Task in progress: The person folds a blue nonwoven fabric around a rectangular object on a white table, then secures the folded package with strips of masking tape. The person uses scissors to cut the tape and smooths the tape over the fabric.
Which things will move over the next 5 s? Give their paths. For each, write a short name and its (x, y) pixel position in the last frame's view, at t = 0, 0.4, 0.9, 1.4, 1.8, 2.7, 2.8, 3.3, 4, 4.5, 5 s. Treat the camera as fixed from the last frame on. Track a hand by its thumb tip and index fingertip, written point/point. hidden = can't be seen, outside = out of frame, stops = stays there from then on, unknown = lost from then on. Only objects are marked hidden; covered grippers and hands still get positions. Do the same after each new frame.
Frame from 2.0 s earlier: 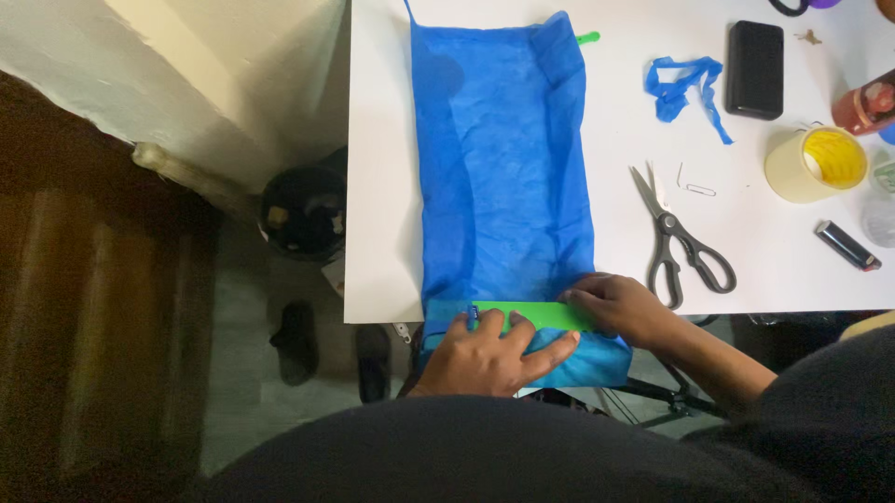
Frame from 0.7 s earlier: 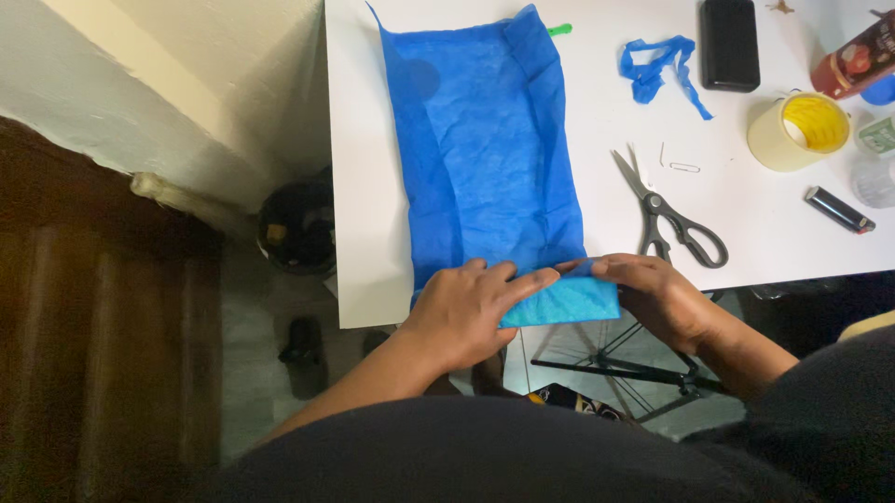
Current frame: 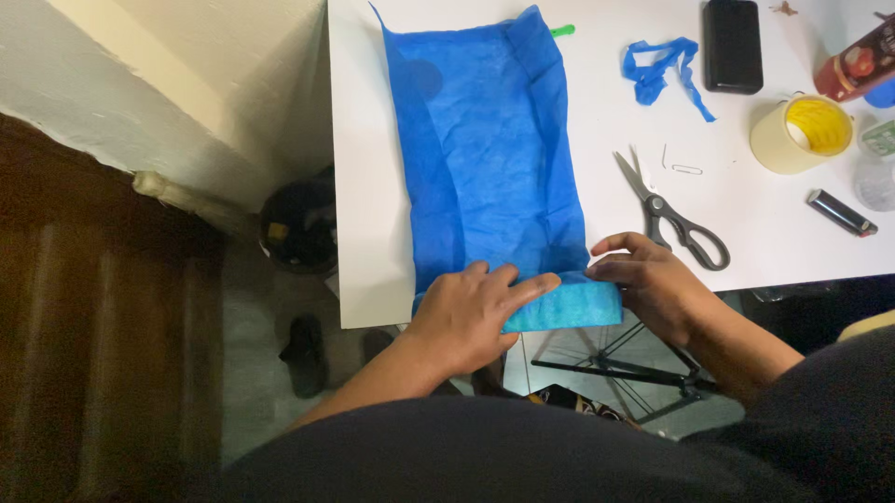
blue nonwoven fabric: (492, 175) (494, 176) (495, 177) (488, 181) (483, 188) (480, 188) (484, 188) (488, 188) (482, 192) (489, 182) (483, 184)
green rectangular box: (529, 300) (528, 301) (524, 285) (502, 287) (500, 295) (499, 293) (502, 291) (505, 289) (499, 297) stops
left hand: (515, 342)/(553, 280) (518, 338)/(554, 278) (527, 319)/(547, 248) (516, 231)/(505, 240) (505, 222)/(480, 244) (520, 234)/(469, 253) (519, 232)/(469, 253) (558, 272)/(506, 233) (554, 266)/(510, 244) (575, 268)/(548, 229) (567, 319)/(548, 240)
right hand: (597, 264)/(593, 254) (607, 301)/(596, 285) (606, 304)/(590, 260) (585, 261)/(572, 244) (575, 261)/(570, 247) (571, 246)/(571, 235) (575, 240)/(569, 236) (580, 247)/(570, 232) (559, 233)/(556, 244) (570, 213)/(555, 202) (558, 222)/(550, 220)

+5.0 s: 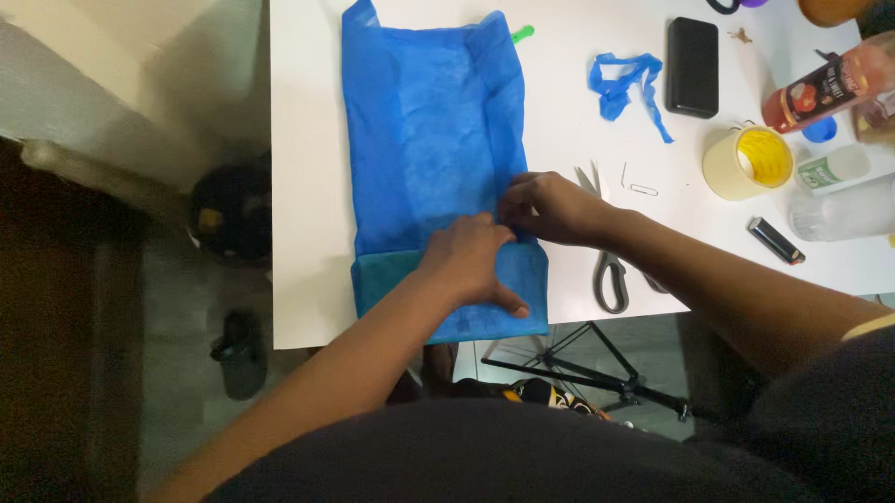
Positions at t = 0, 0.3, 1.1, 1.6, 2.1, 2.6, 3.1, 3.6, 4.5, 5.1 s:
left hand: (519, 320)/(504, 239) (519, 315)/(504, 240) (350, 263)/(365, 238) (418, 321)/(392, 244) (417, 322)/(392, 250) (396, 253)/(389, 240) (405, 253)/(398, 263) (409, 258)/(407, 265) (434, 344)/(396, 237) (403, 343)/(405, 247)
right hand: (515, 222)/(507, 219) (503, 213)/(502, 208) (418, 230)/(435, 222) (418, 228)/(433, 215) (429, 230)/(441, 219) (490, 180)/(491, 176) (518, 240)/(525, 244) (524, 241)/(525, 255) (505, 346)/(508, 224) (525, 344)/(496, 233)

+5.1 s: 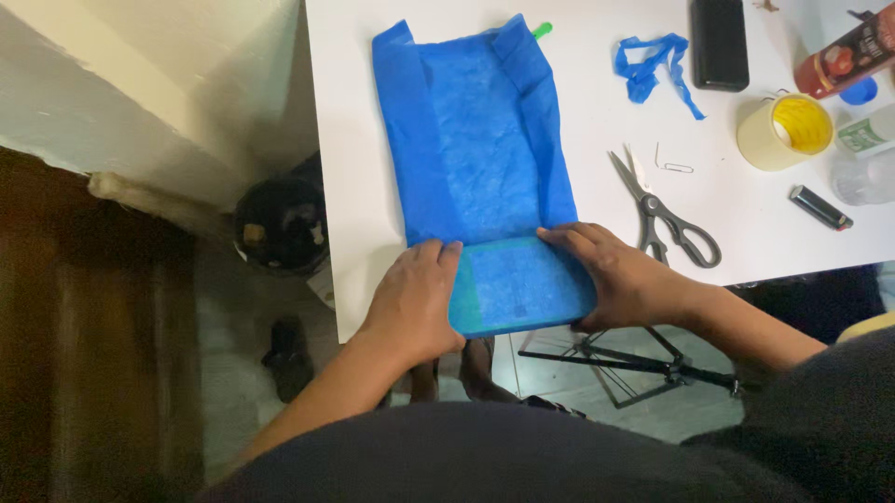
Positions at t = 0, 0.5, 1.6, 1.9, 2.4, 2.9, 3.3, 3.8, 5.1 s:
blue nonwoven fabric: (484, 182) (486, 167) (467, 191) (473, 193) (474, 196) (472, 208) (472, 202) (470, 205) (469, 210)
green rectangular box: (509, 286) (502, 263) (502, 280) (501, 289) (502, 293) (499, 303) (500, 296) stops
left hand: (456, 338)/(452, 245) (453, 296)/(445, 231) (424, 310)/(433, 269) (472, 301)/(493, 264) (471, 321)/(490, 279) (479, 318)/(492, 281) (470, 329)/(492, 281) (471, 309)/(490, 274) (470, 301)/(491, 269)
right hand: (577, 334)/(540, 225) (568, 291)/(539, 234) (532, 226)/(525, 213) (548, 226)/(528, 220) (543, 230)/(540, 230) (548, 251)/(527, 243) (535, 243)/(525, 245) (539, 256)/(532, 253) (529, 270)/(532, 243)

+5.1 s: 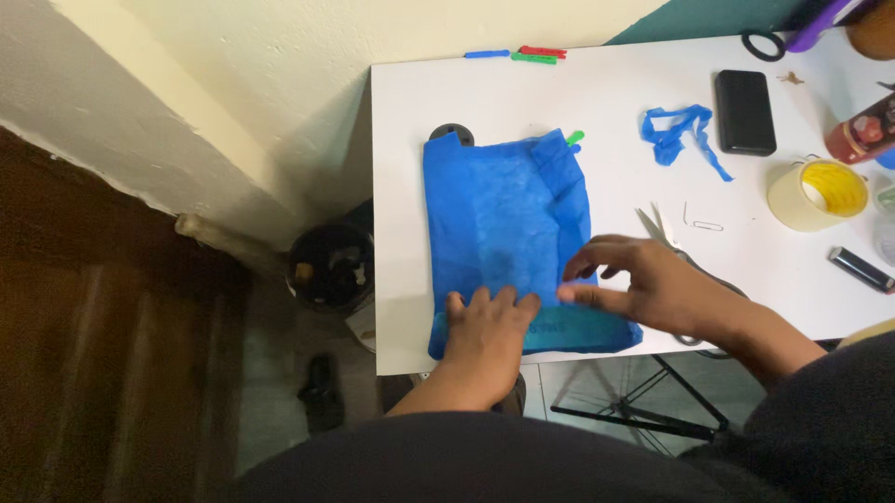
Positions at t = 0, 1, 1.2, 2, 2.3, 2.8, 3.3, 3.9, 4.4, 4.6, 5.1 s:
blue nonwoven fabric: (512, 249) (512, 238) (513, 239) (528, 242) (525, 262) (528, 275) stops
green rectangular box: (534, 331) (518, 313) (526, 307) (532, 297) (536, 320) (541, 332) stops
left hand: (511, 334)/(532, 305) (466, 342)/(452, 283) (464, 331)/(452, 283) (470, 266)/(450, 261) (468, 295)/(450, 290) (535, 367)/(514, 278) (516, 395)/(529, 303) (516, 359)/(543, 291) (507, 363)/(547, 284) (507, 380)/(544, 288) (509, 376)/(547, 289)
right hand: (569, 306)/(571, 281) (578, 337)/(558, 281) (579, 329)/(580, 265) (590, 277)/(591, 265) (589, 289)/(595, 273) (575, 279)/(596, 275) (568, 274)/(584, 269) (564, 274)/(581, 273) (570, 272)/(581, 275) (574, 267)/(580, 270) (567, 262)/(575, 269)

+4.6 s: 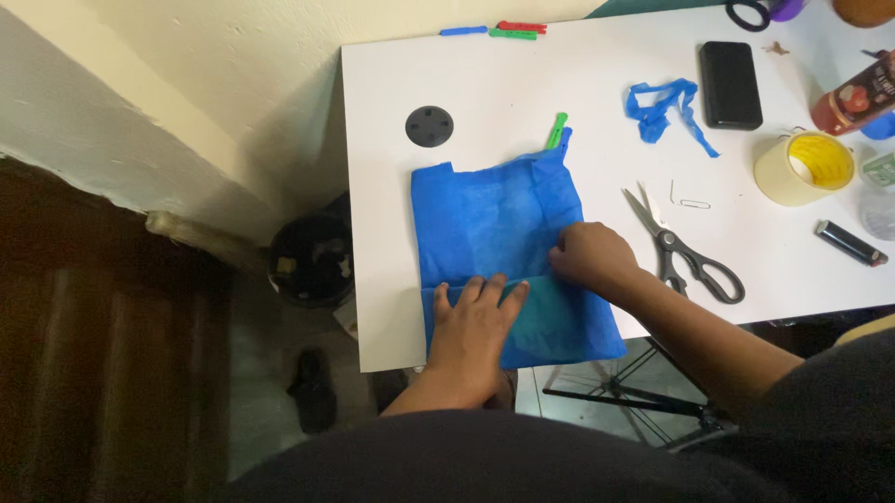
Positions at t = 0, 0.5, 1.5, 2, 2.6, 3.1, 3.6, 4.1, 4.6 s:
blue nonwoven fabric: (506, 263) (508, 264) (526, 272) (524, 267) (514, 259) (517, 255) (508, 217) (527, 254) (523, 284)
green rectangular box: (520, 323) (525, 323) (540, 336) (535, 331) (531, 318) (531, 318) (531, 318) (531, 318) hidden
green clothespin: (557, 130) (557, 130) (601, 120) stops
blue clothespin: (565, 141) (565, 141) (613, 122) (612, 130) stops
left hand: (492, 370)/(527, 277) (494, 366)/(530, 277) (501, 367)/(541, 292) (513, 368)/(490, 267) (435, 261)/(419, 243) (446, 246)/(428, 238) (443, 215)/(430, 204) (454, 275)/(437, 250) (447, 307)/(431, 317)
right hand: (558, 253)/(564, 257) (551, 249)/(559, 255) (627, 162)/(592, 140) (577, 209)/(590, 193) (591, 176)/(586, 179) (572, 206)/(575, 195) (578, 170)/(581, 163) (652, 187)/(633, 199) (628, 262)/(638, 275)

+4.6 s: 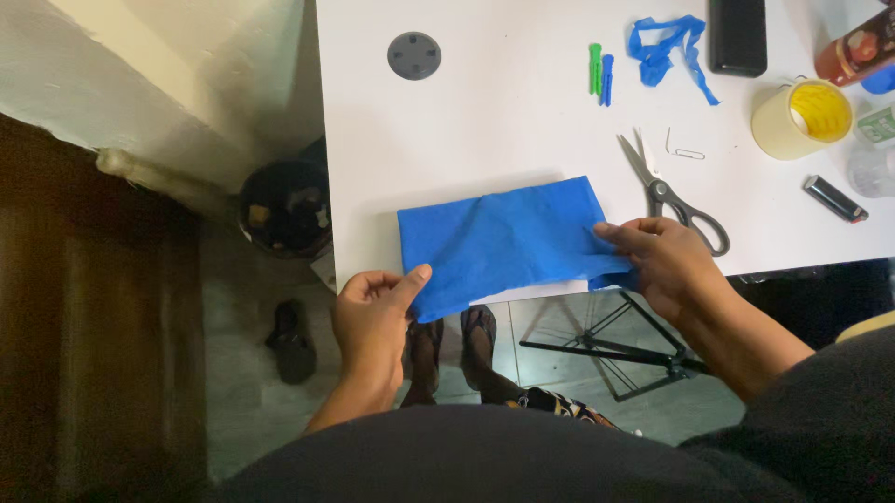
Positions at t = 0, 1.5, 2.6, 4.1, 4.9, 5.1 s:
blue nonwoven fabric: (503, 245) (508, 243) (512, 249) (499, 250) (493, 207) (491, 204)
left hand: (424, 268)/(406, 278) (421, 209)/(414, 210) (429, 290)/(424, 293) (429, 305)/(424, 301) (401, 215)/(393, 218) (402, 215)/(364, 198)
right hand: (611, 224)/(621, 237) (579, 177)/(575, 191) (606, 251)/(607, 256) (593, 283)/(591, 273) (600, 170)/(597, 174) (599, 175)/(597, 153)

